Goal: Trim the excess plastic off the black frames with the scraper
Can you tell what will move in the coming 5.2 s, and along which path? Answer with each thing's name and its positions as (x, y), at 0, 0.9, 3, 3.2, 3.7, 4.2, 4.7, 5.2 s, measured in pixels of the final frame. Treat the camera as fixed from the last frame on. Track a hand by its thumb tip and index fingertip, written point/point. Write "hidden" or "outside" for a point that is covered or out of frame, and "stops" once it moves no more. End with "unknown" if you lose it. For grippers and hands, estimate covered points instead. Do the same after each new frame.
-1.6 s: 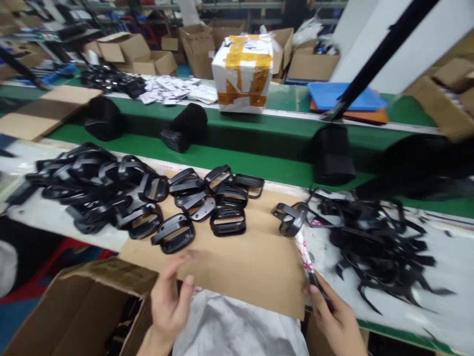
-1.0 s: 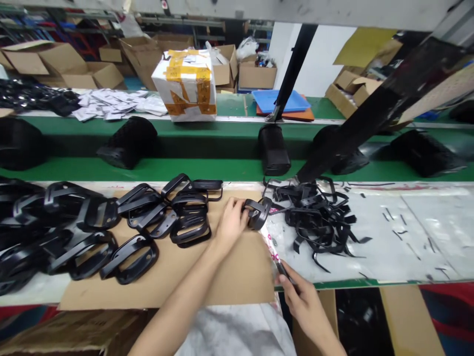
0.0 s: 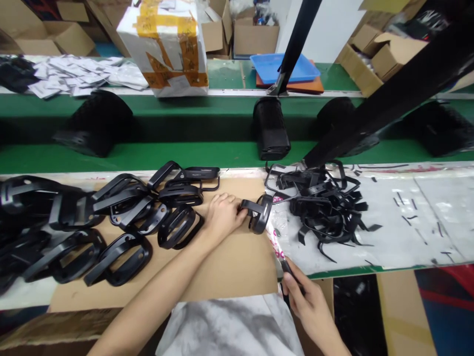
white-wrapped tool with black handle: (279, 252) (275, 253) (273, 227) (271, 228) (278, 214) (271, 201) (293, 231) (283, 238)
black plastic frame with handle: (258, 213) (264, 209) (247, 234) (252, 231) (256, 230) (256, 223) (249, 209) (250, 208)
right hand: (286, 274)/(280, 258) (276, 278)/(278, 264) (262, 259)/(268, 260) (260, 255)/(277, 269) (259, 240)/(267, 249) (259, 226)/(261, 231) (295, 259)/(281, 252) unknown

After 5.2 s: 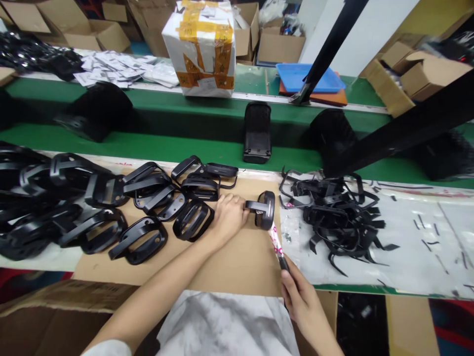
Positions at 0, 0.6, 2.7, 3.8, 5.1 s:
white-wrapped tool with black handle: (294, 242) (282, 248) (292, 234) (289, 252) (302, 251)
black plastic frame with handle: (262, 210) (263, 210) (260, 213) (271, 205) hidden
left hand: (244, 208)/(244, 208) (245, 207)/(243, 207) (249, 208)/(251, 214) (252, 201)/(250, 201) unknown

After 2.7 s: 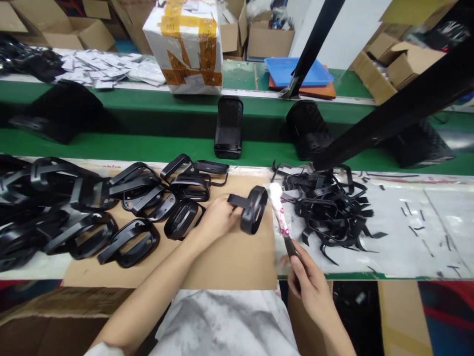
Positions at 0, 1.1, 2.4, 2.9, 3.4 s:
white-wrapped tool with black handle: (284, 227) (282, 245) (295, 243) (268, 232) (264, 230)
black plastic frame with handle: (251, 209) (262, 200) hidden hidden (244, 220)
left hand: (240, 205)/(243, 211) (244, 197)/(242, 198) unknown
right hand: (290, 256)/(285, 240) (285, 278)/(287, 266) (294, 275)/(294, 262) (277, 249)/(275, 235) (263, 244)/(268, 238)

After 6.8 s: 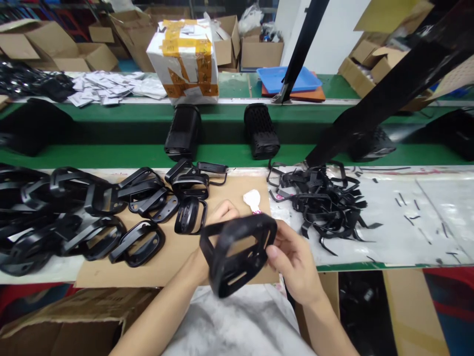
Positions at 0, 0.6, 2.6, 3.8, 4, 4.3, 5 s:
white-wrapped tool with black handle: (256, 208) (256, 208) (257, 220) (250, 195) stops
black plastic frame with handle: (239, 253) (253, 254) hidden hidden hidden hidden hidden
black plastic frame with handle: hidden hidden hidden (198, 206) (242, 258) (243, 219) (246, 207)
thin black plastic strip: hidden hidden hidden (281, 191) (277, 181) (290, 163) (238, 210)
left hand: (250, 221)/(240, 233) (221, 228)/(232, 242) outside (176, 191)/(178, 184) (220, 232)/(228, 229) (233, 217)/(239, 212) (235, 196)/(239, 195)
right hand: (263, 244)/(257, 227) (264, 232)/(258, 217) (249, 218)/(248, 217) (274, 190)/(270, 186) (273, 182)/(272, 182) (296, 167)/(290, 169) (256, 231)/(239, 223)

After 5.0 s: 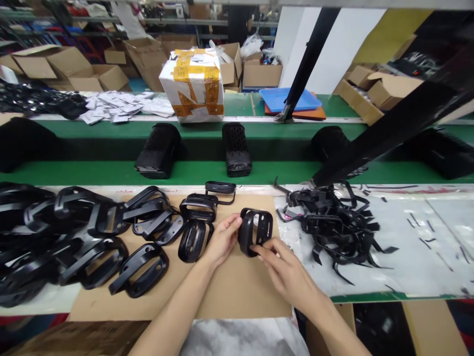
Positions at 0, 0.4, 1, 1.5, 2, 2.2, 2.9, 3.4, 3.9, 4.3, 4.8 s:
white-wrapped tool with black handle: (260, 219) (260, 219) (260, 219) (260, 219) (260, 219) (260, 219) (260, 219) (275, 252) (300, 262) (278, 266) (281, 255)
black plastic frame with handle: (256, 231) (254, 236) (256, 253) (263, 261) (268, 254) (270, 257) (261, 259) (257, 236) (257, 226) (256, 224) (257, 219)
thin black plastic strip: (247, 234) (245, 241) (257, 233) (254, 238) (261, 231) hidden hidden hidden hidden hidden hidden
left hand: (244, 219)/(247, 217) (248, 225)/(248, 219) (250, 224)/(254, 240) (252, 229)/(252, 243) (259, 234)/(255, 247) (261, 257)/(253, 265) unknown
right hand: (266, 258)/(249, 249) (260, 256)/(246, 250) (264, 237)/(257, 226) (261, 241)/(255, 233) (269, 234)/(262, 228) (278, 241)/(264, 231) (266, 246)/(248, 240) (278, 271)/(281, 257) (313, 293)/(299, 287) (287, 294)/(281, 278) (291, 283)/(286, 267)

